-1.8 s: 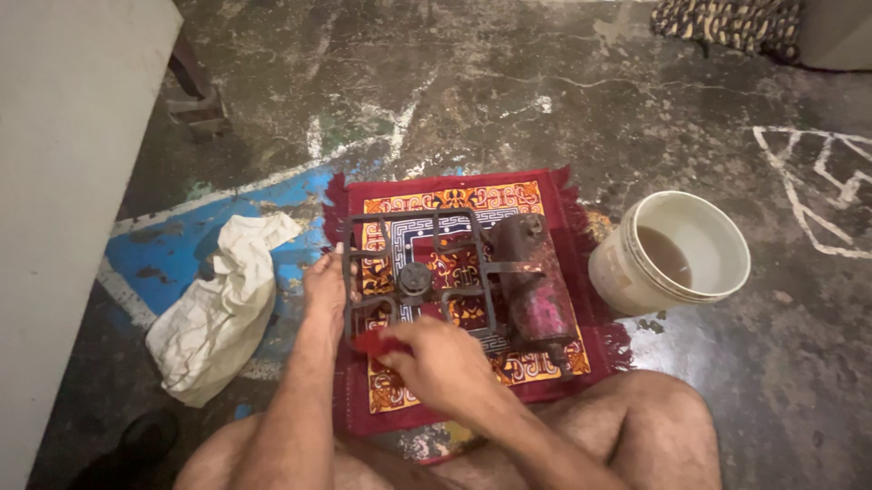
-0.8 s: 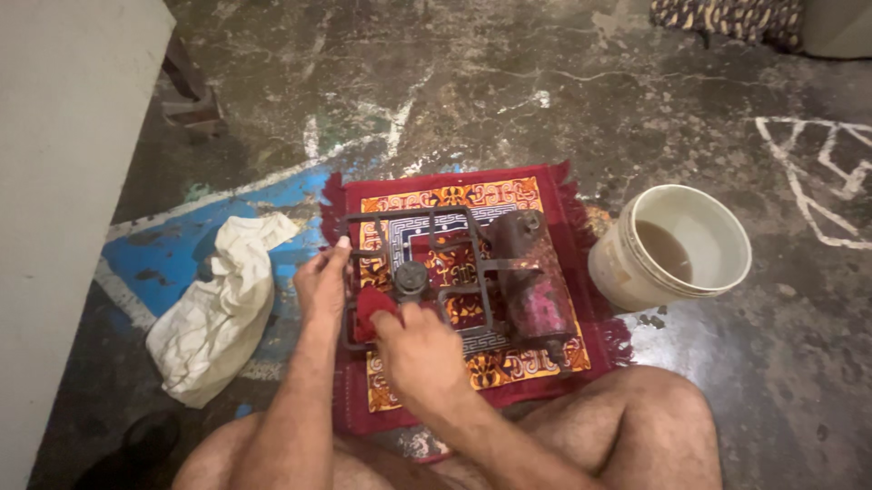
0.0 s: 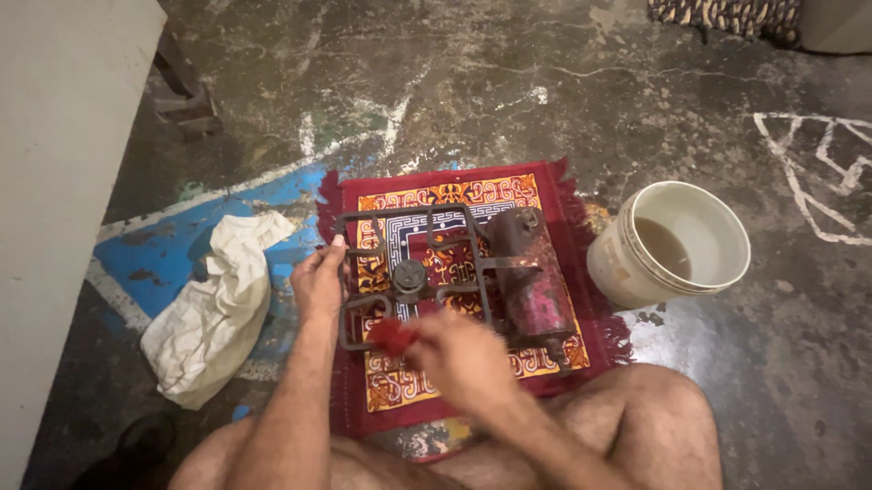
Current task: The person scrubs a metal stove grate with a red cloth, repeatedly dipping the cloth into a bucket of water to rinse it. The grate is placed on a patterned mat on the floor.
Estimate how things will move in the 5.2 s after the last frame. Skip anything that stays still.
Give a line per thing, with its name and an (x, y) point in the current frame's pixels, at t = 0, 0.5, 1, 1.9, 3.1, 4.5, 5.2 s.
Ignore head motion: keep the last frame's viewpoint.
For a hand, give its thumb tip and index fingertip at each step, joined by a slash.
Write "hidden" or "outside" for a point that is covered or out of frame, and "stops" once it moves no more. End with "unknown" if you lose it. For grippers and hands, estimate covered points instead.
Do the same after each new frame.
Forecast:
red cloth: (391, 338) (438, 314) (438, 308) (439, 274) (429, 273) (461, 222) (462, 222)
right hand: (412, 349)/(408, 331) (449, 346)/(442, 325) (449, 334)/(443, 312) (456, 294)/(450, 274) (451, 292)/(442, 271) (478, 216)/(471, 207) (462, 223)/(463, 209)

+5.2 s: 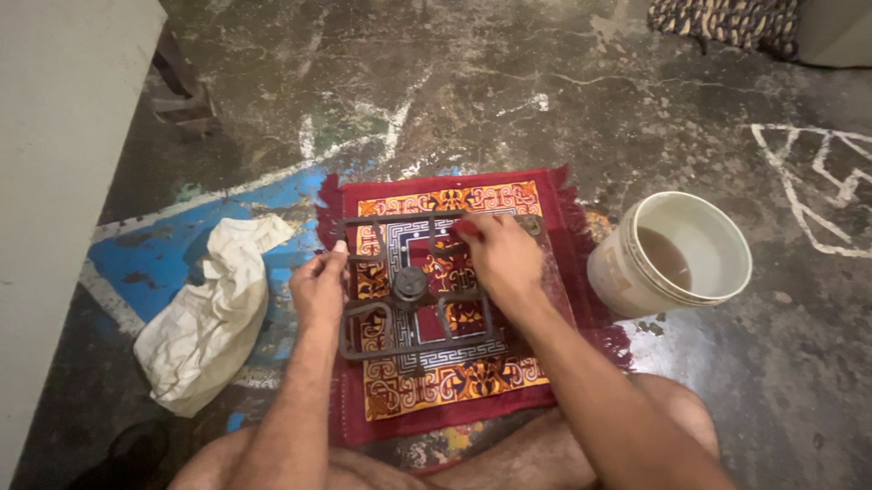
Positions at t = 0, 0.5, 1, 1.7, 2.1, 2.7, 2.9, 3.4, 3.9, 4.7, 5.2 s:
red cloth: (465, 229) (458, 207) (448, 211) (487, 233) (502, 236) (544, 256) (550, 268) (545, 262) (550, 247) (555, 287) (553, 253)
right hand: (464, 230)/(465, 216) (459, 205)/(468, 190) (449, 210)/(454, 198) (486, 235)/(486, 226) (514, 253)/(510, 242) (550, 273)/(557, 258) (562, 285)/(562, 274) (556, 276)/(553, 254) (555, 257)/(556, 241) (569, 310)/(560, 282) (558, 271)/(556, 250)

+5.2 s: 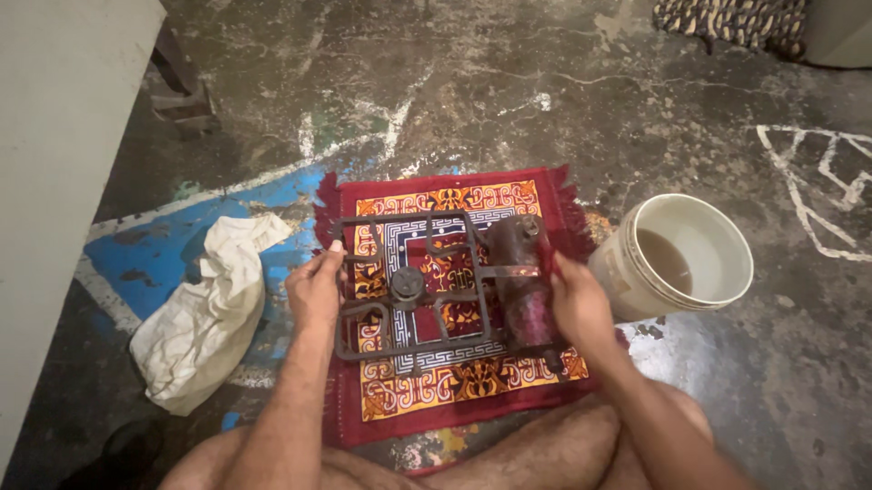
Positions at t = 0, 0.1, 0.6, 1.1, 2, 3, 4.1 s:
red cloth: (553, 255) (550, 284) hidden hidden hidden (554, 280) (546, 241)
right hand: (557, 273)/(556, 252) (564, 312)/(555, 288) (511, 313)/(489, 288) (512, 316)/(498, 296) (497, 295)/(490, 282) (564, 283)/(567, 267) (551, 256)/(552, 238)

